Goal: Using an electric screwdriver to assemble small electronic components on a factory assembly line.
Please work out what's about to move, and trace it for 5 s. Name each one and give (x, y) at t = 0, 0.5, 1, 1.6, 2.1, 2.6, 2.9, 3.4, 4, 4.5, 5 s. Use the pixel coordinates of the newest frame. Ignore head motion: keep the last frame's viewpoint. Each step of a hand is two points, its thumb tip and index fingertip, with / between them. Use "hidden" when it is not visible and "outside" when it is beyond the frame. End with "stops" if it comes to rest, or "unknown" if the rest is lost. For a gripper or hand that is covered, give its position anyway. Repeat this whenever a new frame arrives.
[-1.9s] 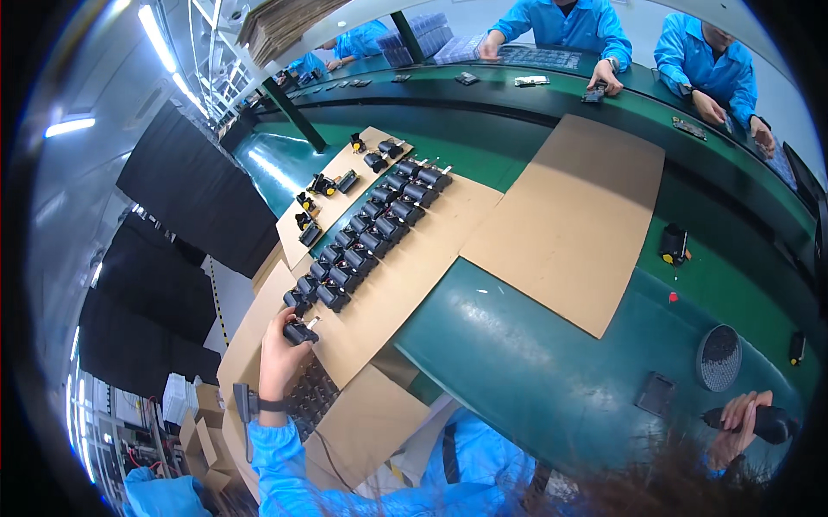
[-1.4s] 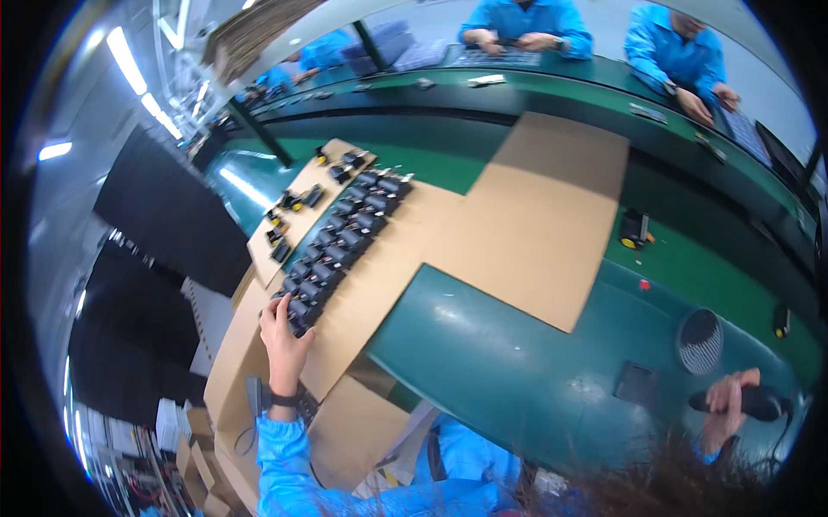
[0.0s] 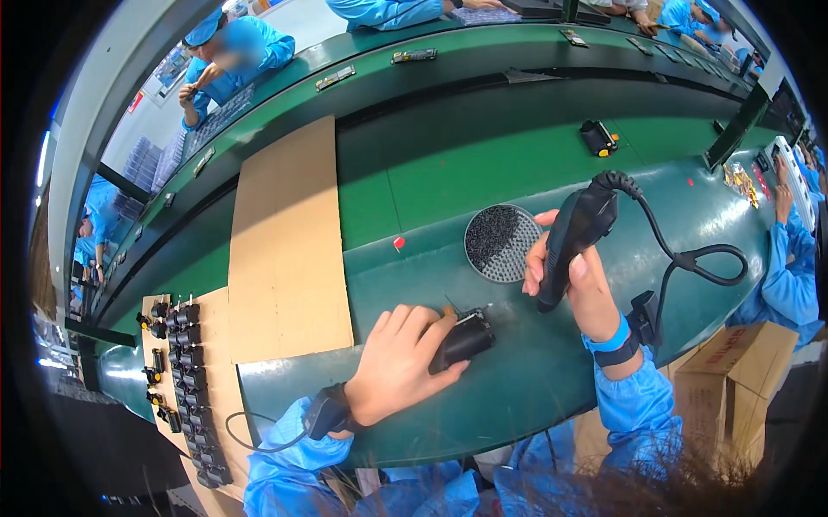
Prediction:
black electric screwdriver: (577, 235) (595, 244) (596, 208) (584, 214) (576, 290) (561, 286) (552, 284) (547, 296) (608, 209) (603, 212) (625, 232)
black printer module: (463, 339) (465, 335) (491, 329) (492, 328) (492, 331) (495, 331) (493, 330) (489, 333) (493, 329) stops
left hand: (456, 364)/(454, 317) (457, 362)/(453, 318) (478, 359)/(478, 311) (479, 358)/(477, 309) (477, 359)/(476, 309) (478, 358)/(477, 309) (478, 359)/(477, 310) (477, 358)/(475, 311) (476, 358)/(477, 309) (477, 359)/(476, 310) (479, 358)/(469, 300)
right hand: (565, 260)/(538, 216) (589, 266)/(542, 239) (560, 228)/(555, 203) (540, 235)/(542, 211) (558, 325)/(537, 272) (526, 318)/(522, 272) (508, 314)/(513, 274) (487, 330)/(495, 287) (640, 228)/(578, 187) (632, 230)/(571, 197) (674, 259)/(600, 204)

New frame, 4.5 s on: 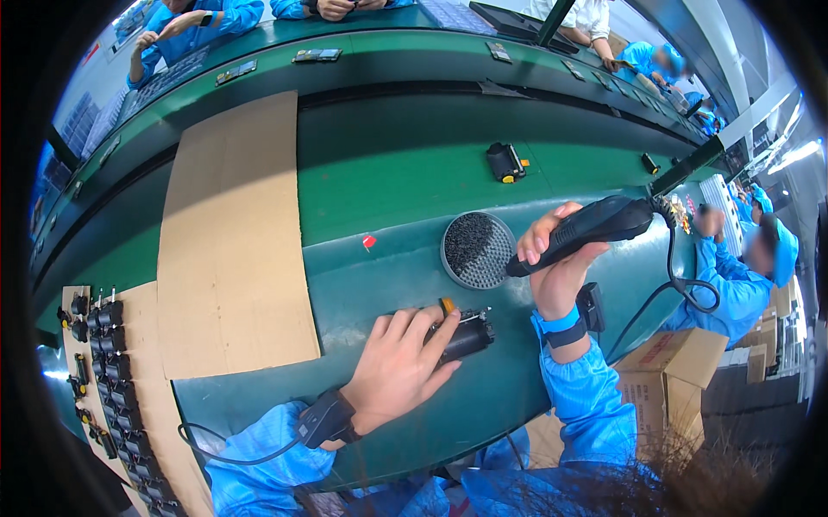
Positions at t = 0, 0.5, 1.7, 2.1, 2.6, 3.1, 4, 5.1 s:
black electric screwdriver: (589, 230) (614, 250) (538, 303) (547, 303) (606, 253) (615, 257) (612, 253) (605, 241)
black printer module: (467, 335) (464, 336) (450, 342) (456, 342) (463, 335) (464, 337) (399, 404) outside
left hand: (452, 366)/(455, 316) (454, 364)/(446, 306) (452, 363)/(443, 315) (452, 364)/(445, 314) (445, 363)/(440, 317) (441, 363)/(440, 317) (383, 429)/(410, 397) outside
right hand: (617, 248)/(556, 213) (654, 274)/(592, 223) (558, 345)/(482, 300) (575, 344)/(491, 290) (637, 266)/(575, 235) (643, 272)/(580, 241) (638, 258)/(591, 230) (625, 240)/(585, 220)

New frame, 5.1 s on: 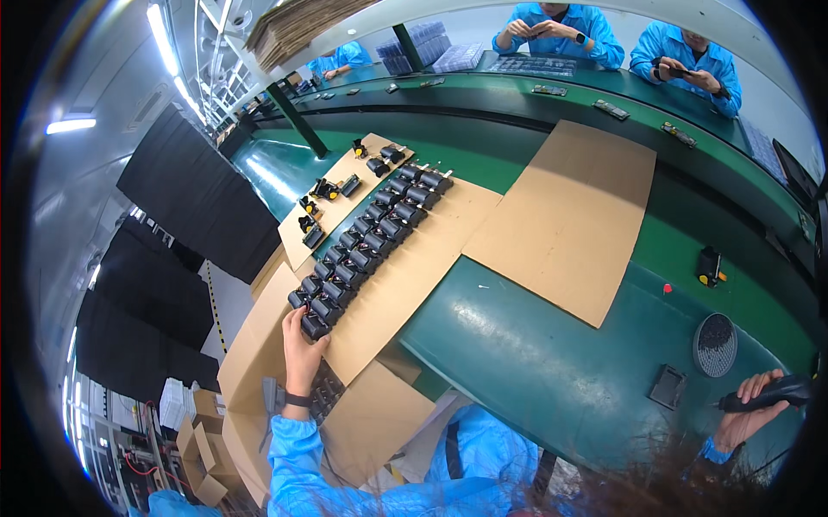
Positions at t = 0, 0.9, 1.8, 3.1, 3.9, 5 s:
black electric screwdriver: (774, 393) (773, 396) (774, 392) (772, 358) (759, 380) (748, 380)
black printer module: (708, 266) (708, 266) (684, 385) stops
left hand: (325, 339)/(307, 309) (668, 253)/(703, 247) (654, 409)/(681, 373) stops
right hand: (783, 399)/(773, 370) (782, 409)/(768, 376) (782, 406)/(763, 372) (773, 377)/(754, 344) (762, 411)/(742, 359) (745, 401)/(721, 360)

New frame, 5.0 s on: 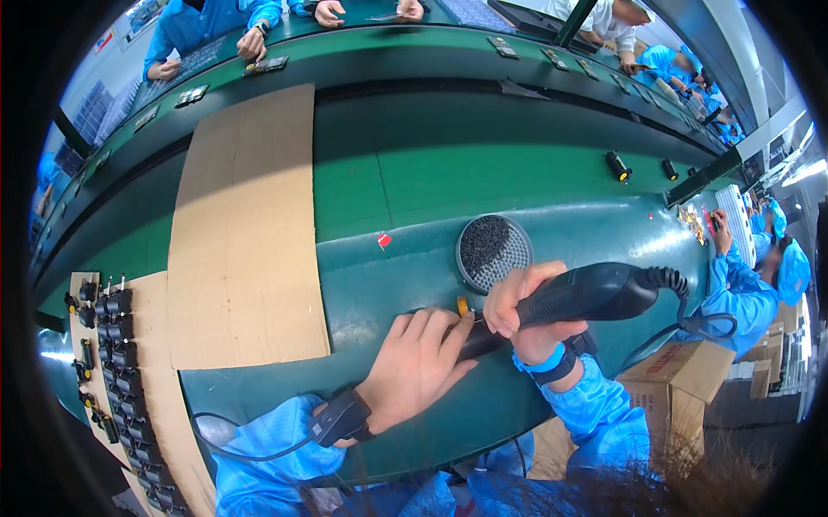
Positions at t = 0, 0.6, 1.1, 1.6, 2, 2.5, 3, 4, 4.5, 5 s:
black electric screwdriver: (578, 296) (624, 252) (604, 244) (602, 243) (625, 256) (580, 315) (561, 320) (632, 258) (629, 263) (617, 252)
black printer module: (477, 336) (480, 333) (480, 333) (479, 332) (479, 335) (471, 340) (468, 340) (470, 332) (313, 367) (363, 392)
right hand: (594, 333)/(517, 287) (653, 284)/(592, 228) (625, 266)/(570, 228) (619, 271)/(561, 229) (652, 282)/(592, 226) (601, 356)/(523, 297) (583, 359)/(504, 301) (659, 280)/(602, 230) (654, 271)/(610, 237) (640, 254)/(598, 232)

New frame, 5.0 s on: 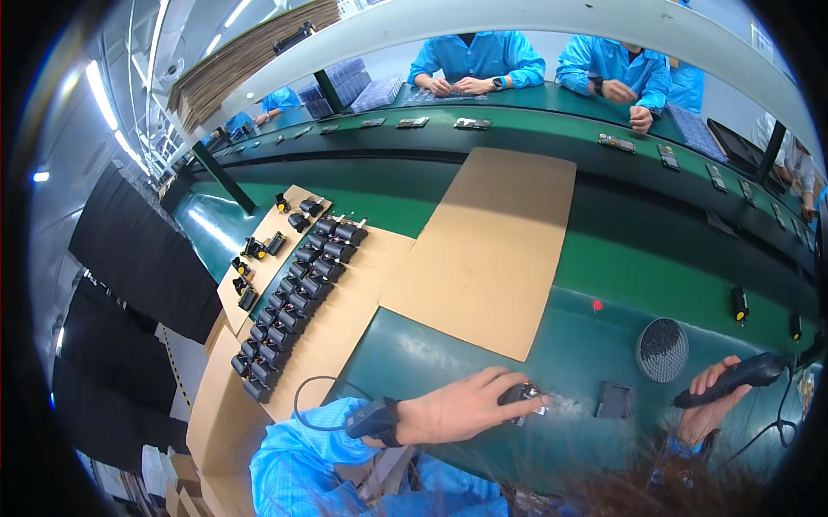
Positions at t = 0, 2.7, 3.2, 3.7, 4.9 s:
black printer module: (521, 398) (372, 239) stops
black printer module: (740, 304) (740, 304) (740, 304) (740, 304) (684, 298)

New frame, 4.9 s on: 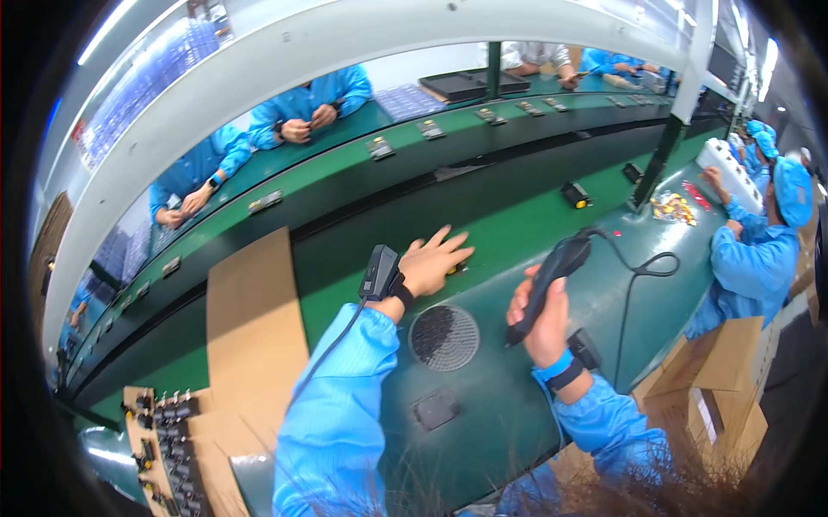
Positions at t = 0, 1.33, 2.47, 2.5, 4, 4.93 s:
black electric screwdriver: (550, 280) (546, 283) (518, 293) (517, 293) (483, 350) (530, 305)
black printer module: (454, 265) (440, 406) hidden hidden (443, 398) hidden
left hand: (434, 271)/(469, 249) (439, 433)/(426, 394) unknown
right hand: (563, 276)/(529, 274) (557, 280)/(521, 278) (546, 299)/(492, 290) (545, 300)/(492, 290) (515, 378)/(451, 347) (565, 318)/(508, 291)

